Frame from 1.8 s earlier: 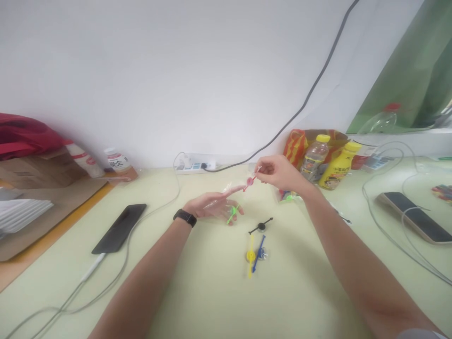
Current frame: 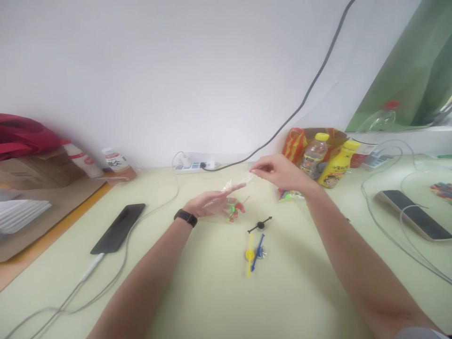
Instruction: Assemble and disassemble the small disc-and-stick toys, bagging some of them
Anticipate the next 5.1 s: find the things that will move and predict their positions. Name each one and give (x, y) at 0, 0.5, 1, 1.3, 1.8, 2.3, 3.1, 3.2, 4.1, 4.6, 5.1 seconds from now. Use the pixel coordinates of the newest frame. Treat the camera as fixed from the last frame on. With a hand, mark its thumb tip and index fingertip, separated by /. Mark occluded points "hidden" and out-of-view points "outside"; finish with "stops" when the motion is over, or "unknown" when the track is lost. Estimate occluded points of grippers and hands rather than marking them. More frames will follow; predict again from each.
clear plastic zip bag: (230, 204) (232, 203) (236, 199) (236, 196) (236, 189) (230, 188) (237, 196) stops
pink disc-and-stick toy: (239, 206) (240, 206) (240, 205) (240, 201) (246, 190) (240, 189) hidden hidden hidden hidden hidden
white disc-and-stick toy: (249, 176) (246, 180) (239, 192) hidden hidden hidden hidden hidden hidden hidden hidden
black disc-and-stick toy: (260, 225) (260, 225) (260, 225) (260, 225) (260, 225) (260, 225) (254, 208) (248, 192) (237, 186) (236, 195) (231, 196)
left hand: (229, 193)/(245, 187) (229, 194)/(246, 187) (233, 193)/(249, 190) (230, 190)/(246, 180) (246, 199)/(247, 188) (241, 195)/(239, 187) (246, 204)/(244, 196) (247, 205)/(245, 196) (249, 207)/(246, 198) (250, 208)/(247, 200) (247, 200)/(246, 197)
right hand: (254, 174)/(251, 175) (249, 172)/(249, 170) (246, 177)/(241, 174) (247, 189)/(240, 164) (249, 175)/(244, 157) (259, 225)/(256, 218) (256, 214)/(255, 211) (250, 197)/(252, 194) (238, 179)/(240, 184) (237, 185)/(237, 190) (244, 169)/(242, 170)

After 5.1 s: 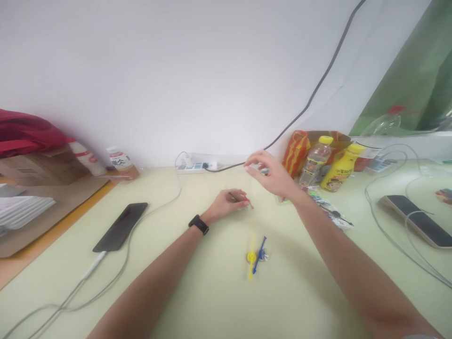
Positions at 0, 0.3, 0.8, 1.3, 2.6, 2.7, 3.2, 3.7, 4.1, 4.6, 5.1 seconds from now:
clear plastic zip bag: (239, 196) (235, 196) (239, 195) (246, 196) (249, 197) (249, 197) (245, 193) (241, 193) (240, 195) (243, 191) (234, 192)
yellow disc-and-stick toy: (251, 257) (251, 257) (246, 244) (262, 164) (248, 195) (248, 195) (244, 193) (240, 191) (237, 195) (243, 192) (233, 192)
left hand: (249, 201)/(248, 199) (249, 208)/(248, 199) (247, 210)/(246, 192) (250, 210)/(248, 194) (248, 192)/(251, 193) (247, 192)/(251, 192) (244, 183)/(248, 185) (240, 177)/(242, 177) (237, 175)/(239, 175) (251, 202)/(253, 189) (245, 196)/(243, 192)
right hand: (248, 170)/(246, 171) (254, 235)/(247, 232) (253, 243)/(251, 239) (270, 160)/(270, 164) (249, 189)/(249, 195) (248, 189)/(249, 194) (260, 183)/(256, 188) (250, 188)/(255, 188) (252, 188)/(250, 191) (251, 183)/(255, 177) (268, 255)/(257, 245)

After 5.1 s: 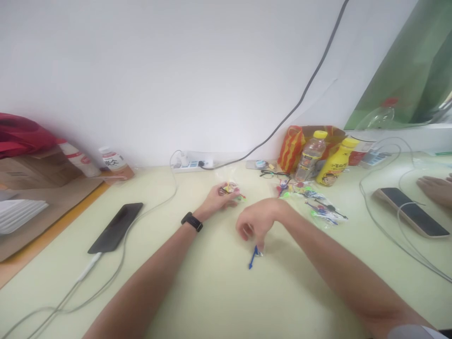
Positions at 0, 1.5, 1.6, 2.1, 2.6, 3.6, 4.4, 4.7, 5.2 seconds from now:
clear plastic zip bag: (230, 189) (240, 195) (239, 195) (239, 195) (238, 195) (238, 189) (241, 235) (242, 244) (246, 240)
yellow disc-and-stick toy: (229, 189) (238, 198) (238, 197) (237, 198) (237, 197) hidden hidden hidden hidden
blue disc-and-stick toy: (254, 254) (239, 169) (241, 164) (239, 171) (242, 181) (241, 192) hidden hidden hidden
left hand: (241, 194)/(239, 189) (250, 206)/(248, 192) (250, 205)/(247, 192) (249, 207)/(248, 192) (248, 207)/(249, 196) (230, 179)/(233, 176) (238, 213)/(241, 220) (241, 225)/(240, 224) (239, 221)/(238, 222)
right hand: (264, 251)/(253, 242) (242, 168)/(243, 163) (245, 165)/(242, 159) (250, 175)/(240, 182) (251, 184)/(248, 193) (247, 182)/(247, 186) (249, 214)/(249, 214) (249, 214)/(251, 221) (251, 214)/(252, 219)

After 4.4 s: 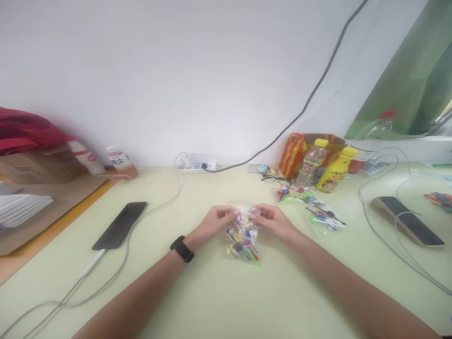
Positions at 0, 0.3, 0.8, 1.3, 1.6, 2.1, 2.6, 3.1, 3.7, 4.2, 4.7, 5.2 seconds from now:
clear plastic zip bag: (243, 236) (244, 246) (247, 242) (246, 242) (247, 241) (246, 243) (246, 246) (247, 243) (247, 239) (246, 236) stops
left hand: (240, 215)/(242, 222) (243, 227)/(242, 226) (241, 223)/(240, 224) (237, 217)/(239, 215) (233, 213)/(237, 217) (244, 219)/(243, 217) (243, 219)/(244, 221) (242, 220)/(241, 218) (238, 217)/(240, 216) stops

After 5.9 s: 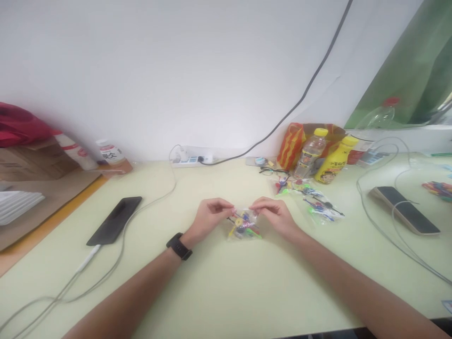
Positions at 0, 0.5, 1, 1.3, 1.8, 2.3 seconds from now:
clear plastic zip bag: (244, 223) (241, 229) (243, 228) (244, 225) (253, 219) (256, 218)
left hand: (236, 211)/(234, 210) (242, 214)/(243, 216) (237, 213)/(229, 217) (237, 213)/(231, 217) (227, 201)/(219, 209) (223, 198)/(221, 210)
right hand: (256, 208)/(250, 208) (248, 214)/(245, 216) (252, 214)/(253, 219) (252, 214)/(253, 218) (258, 210)/(258, 216) (256, 232)/(254, 238)

